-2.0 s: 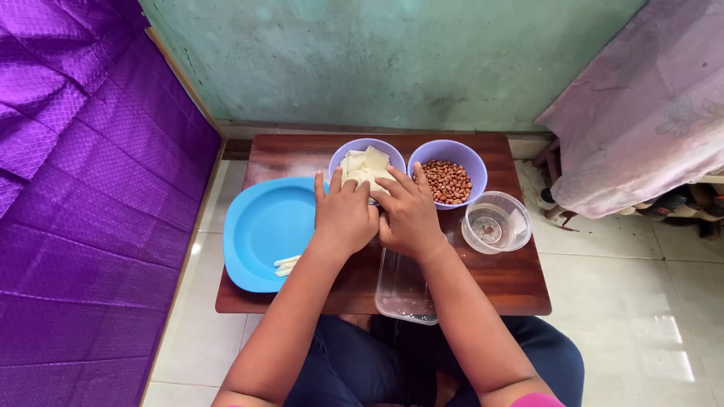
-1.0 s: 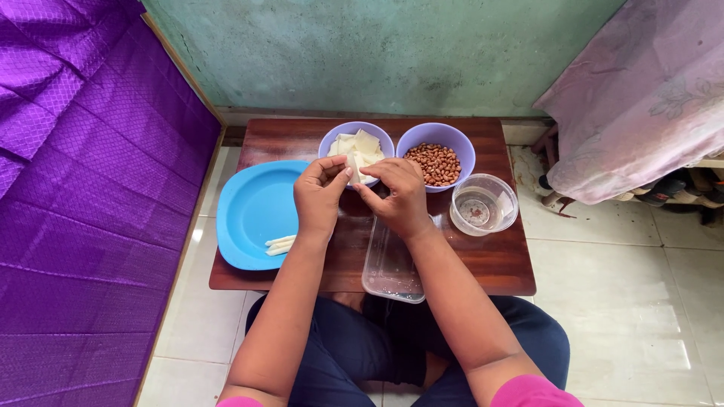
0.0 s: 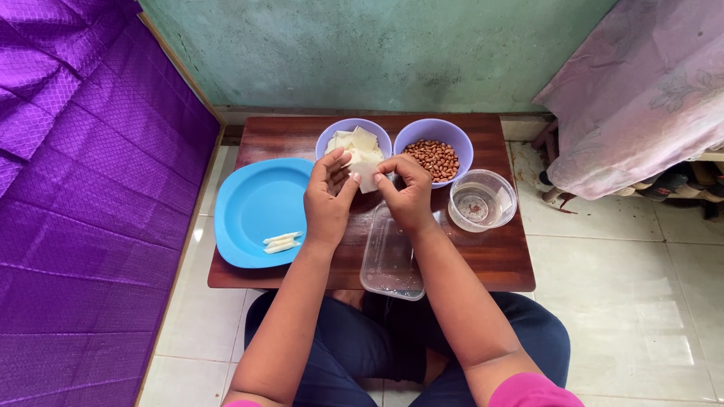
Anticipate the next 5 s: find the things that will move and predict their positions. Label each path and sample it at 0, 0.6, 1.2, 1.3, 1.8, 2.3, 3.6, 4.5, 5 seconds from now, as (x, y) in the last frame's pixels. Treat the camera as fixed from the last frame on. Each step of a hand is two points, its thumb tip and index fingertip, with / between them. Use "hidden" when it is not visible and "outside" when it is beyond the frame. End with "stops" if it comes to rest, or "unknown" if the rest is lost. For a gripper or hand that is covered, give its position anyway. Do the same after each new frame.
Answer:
thin white pastry wrapper square: (365, 173) (370, 192) (367, 203) (368, 204) (370, 204) (380, 216) (403, 221) (399, 229) (397, 226)
left hand: (359, 176)/(342, 148) (367, 188)/(365, 186) (369, 203)/(368, 202) (367, 202)/(367, 203) (371, 202)/(368, 205) (383, 212)/(379, 217) (393, 227)/(395, 225) (388, 222)/(390, 222) (393, 227)/(390, 222)
right hand: (375, 175)/(376, 176) (374, 187)/(375, 189) (368, 198)/(374, 199) (370, 198)/(375, 200) (372, 198)/(377, 202) (385, 216)/(387, 217) (410, 225)/(407, 217) (414, 236)/(404, 231) (413, 233)/(406, 206)

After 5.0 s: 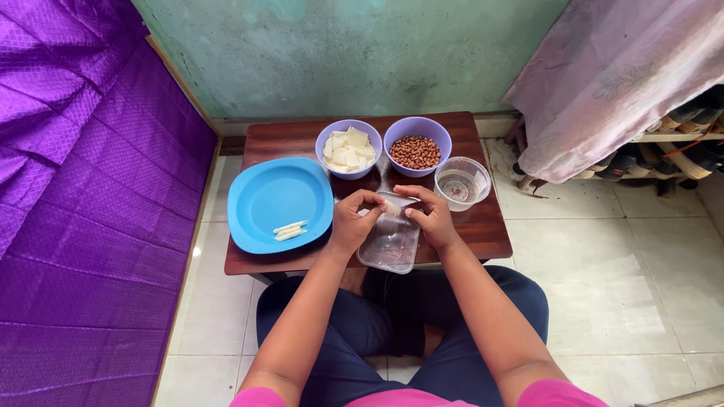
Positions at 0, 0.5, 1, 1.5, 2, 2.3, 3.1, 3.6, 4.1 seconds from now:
thin white pastry wrapper square: (390, 208) (392, 215) (387, 221) stops

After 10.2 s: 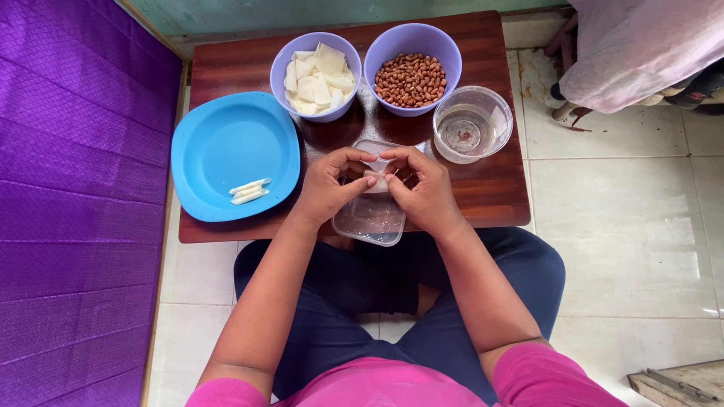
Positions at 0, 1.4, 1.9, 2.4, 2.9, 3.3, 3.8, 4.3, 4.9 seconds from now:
left hand: (375, 184)/(374, 159) (376, 187)/(375, 180) stops

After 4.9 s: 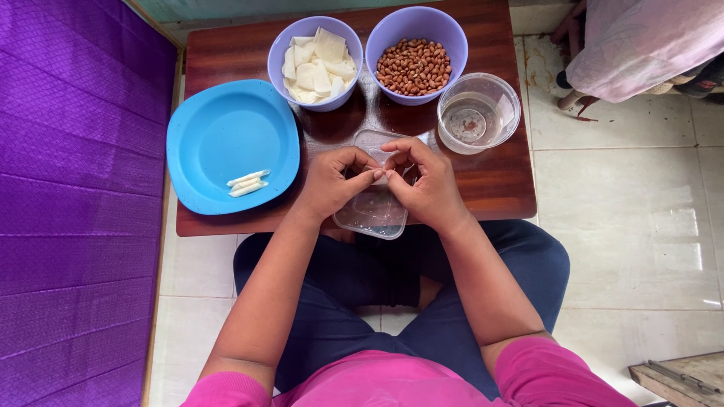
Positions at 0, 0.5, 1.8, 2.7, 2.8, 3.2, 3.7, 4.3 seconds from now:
right hand: (388, 175)/(381, 150) (389, 173)/(383, 152) (390, 176)/(384, 152) (388, 176)/(384, 150) (389, 176)/(384, 150) (393, 171)/(391, 150) (402, 163)/(401, 141) (403, 160)/(400, 138)

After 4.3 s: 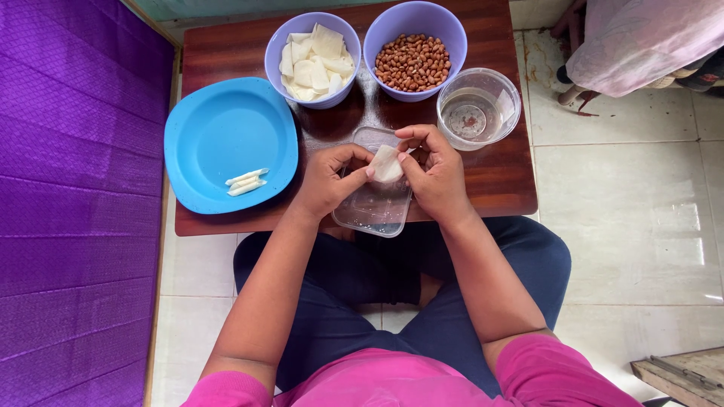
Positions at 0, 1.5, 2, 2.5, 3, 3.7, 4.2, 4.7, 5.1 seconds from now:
thin white pastry wrapper square: (386, 165) (385, 175) (385, 187) (386, 187) (383, 184) (389, 186) (398, 188) (395, 176) (395, 175)
left hand: (373, 172)/(376, 167) (378, 169)/(377, 172) (381, 183)/(382, 177) (384, 180)/(384, 171) (376, 174)/(384, 167) (384, 185)/(388, 174) (398, 189)/(399, 179) (385, 170)/(387, 163) (389, 175)/(384, 152)
right hand: (401, 156)/(397, 134) (401, 170)/(404, 158) (399, 185)/(396, 178) (398, 199)/(395, 184) (393, 192)/(391, 173) (399, 187)/(397, 174) (409, 189)/(416, 171) (400, 186)/(400, 162) (399, 181)/(401, 170)

